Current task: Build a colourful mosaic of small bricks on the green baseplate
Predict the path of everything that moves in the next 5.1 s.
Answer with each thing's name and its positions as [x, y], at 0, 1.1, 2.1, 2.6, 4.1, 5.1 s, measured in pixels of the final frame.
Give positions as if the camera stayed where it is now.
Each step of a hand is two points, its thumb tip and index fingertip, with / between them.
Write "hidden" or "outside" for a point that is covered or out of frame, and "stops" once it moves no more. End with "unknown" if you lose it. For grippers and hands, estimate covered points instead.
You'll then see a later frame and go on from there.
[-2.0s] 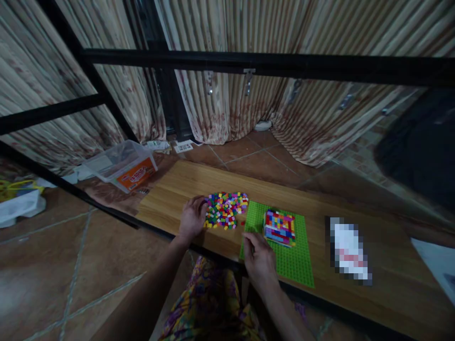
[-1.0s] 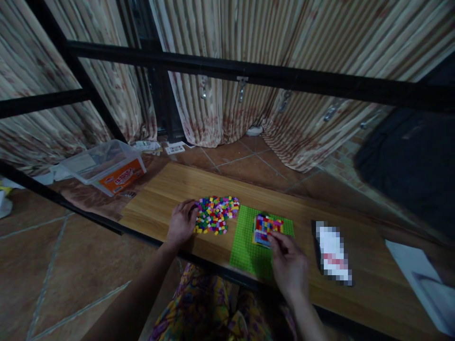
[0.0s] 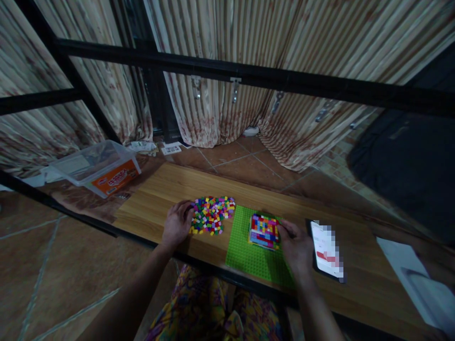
small reddish toy brick: hidden hidden hidden [219, 230] [279, 233] [277, 226]
right hand: [281, 226]/[280, 222] [279, 220]/[275, 221] [225, 237]/[217, 235] [222, 233]/[217, 231] [281, 234]/[279, 232] [277, 226]/[278, 224]

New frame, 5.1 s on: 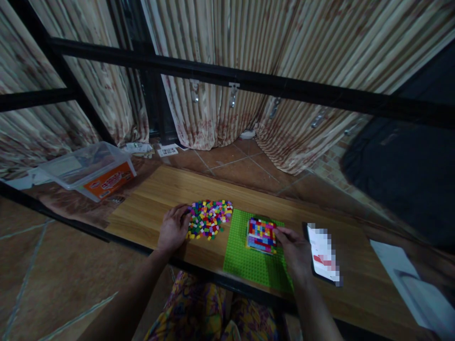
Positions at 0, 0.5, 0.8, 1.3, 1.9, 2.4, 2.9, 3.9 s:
small toy brick: hidden hidden hidden hidden hidden hidden [219, 232] [272, 230]
right hand: [275, 230]/[276, 228] [275, 230]/[275, 229] [275, 230]/[274, 231] [282, 239]/[282, 235] [232, 245]/[224, 243] [213, 239]/[209, 239] [222, 240]/[215, 235] [275, 231]/[272, 229]

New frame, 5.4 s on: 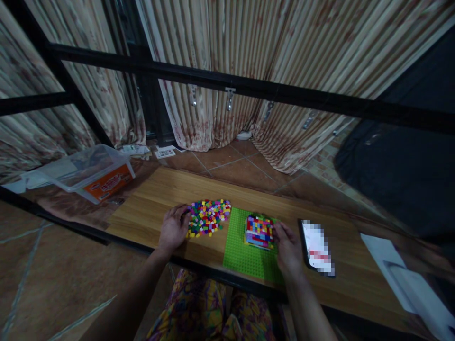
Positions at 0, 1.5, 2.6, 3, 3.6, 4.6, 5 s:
small toy brick: hidden [221, 224] [266, 227] [265, 226] [265, 225] [265, 223] hidden
right hand: [276, 225]/[276, 224] [224, 231]/[218, 225] [268, 231]/[266, 228] [268, 228]/[265, 226] [269, 227]/[266, 228] [272, 232]/[266, 225] [288, 239]/[285, 235]

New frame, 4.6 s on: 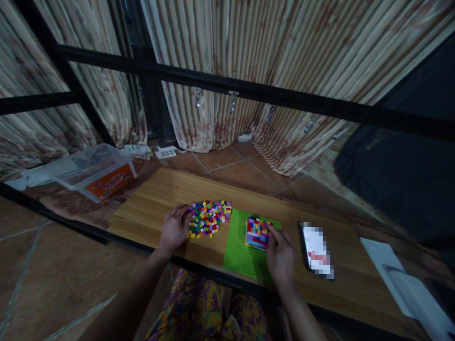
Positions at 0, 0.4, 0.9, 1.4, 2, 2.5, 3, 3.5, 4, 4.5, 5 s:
small yellow toy brick: hidden hidden hidden hidden [186, 232] [231, 227] [263, 222] [262, 225] [260, 224] [260, 222] hidden
left hand: [190, 214]/[191, 210] [190, 213]/[191, 209] [181, 213]/[183, 207] [184, 243]/[184, 235] [188, 237]/[188, 238] [230, 229]/[231, 227] [261, 224]/[267, 225] [261, 225]/[266, 224] [262, 227]/[264, 219] [261, 228]/[263, 218] [223, 240]/[224, 233]
right hand: [272, 234]/[266, 227] [288, 241]/[285, 237] [285, 244]/[281, 239] [286, 245]/[281, 240] [285, 245]/[281, 240] stops

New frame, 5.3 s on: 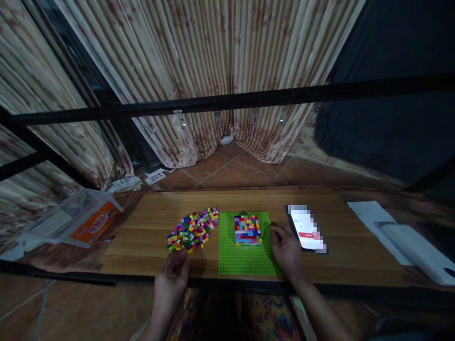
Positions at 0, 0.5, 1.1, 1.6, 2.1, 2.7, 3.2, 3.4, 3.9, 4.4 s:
small orange toy brick: hidden hidden [189, 251] [191, 250] [211, 240] [241, 221] [244, 220] stops
left hand: [188, 258]/[188, 255] [186, 259]/[188, 253] [186, 253]/[188, 249] [187, 253]/[191, 251] [212, 241]/[213, 236] [241, 222]/[247, 220] [243, 220]/[246, 220] [244, 221]/[245, 215] stops

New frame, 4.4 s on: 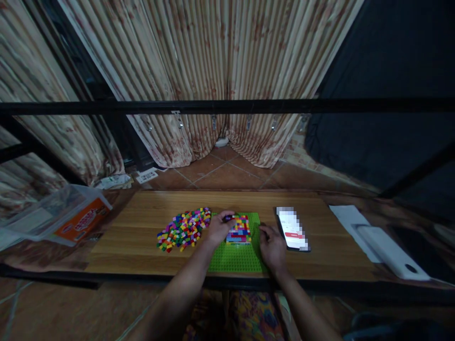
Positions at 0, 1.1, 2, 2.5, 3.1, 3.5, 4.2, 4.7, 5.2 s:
left hand: [237, 222]/[235, 214] [187, 255]/[191, 251] [196, 247]/[194, 248] [194, 247]/[194, 248] [190, 248]/[191, 245] stops

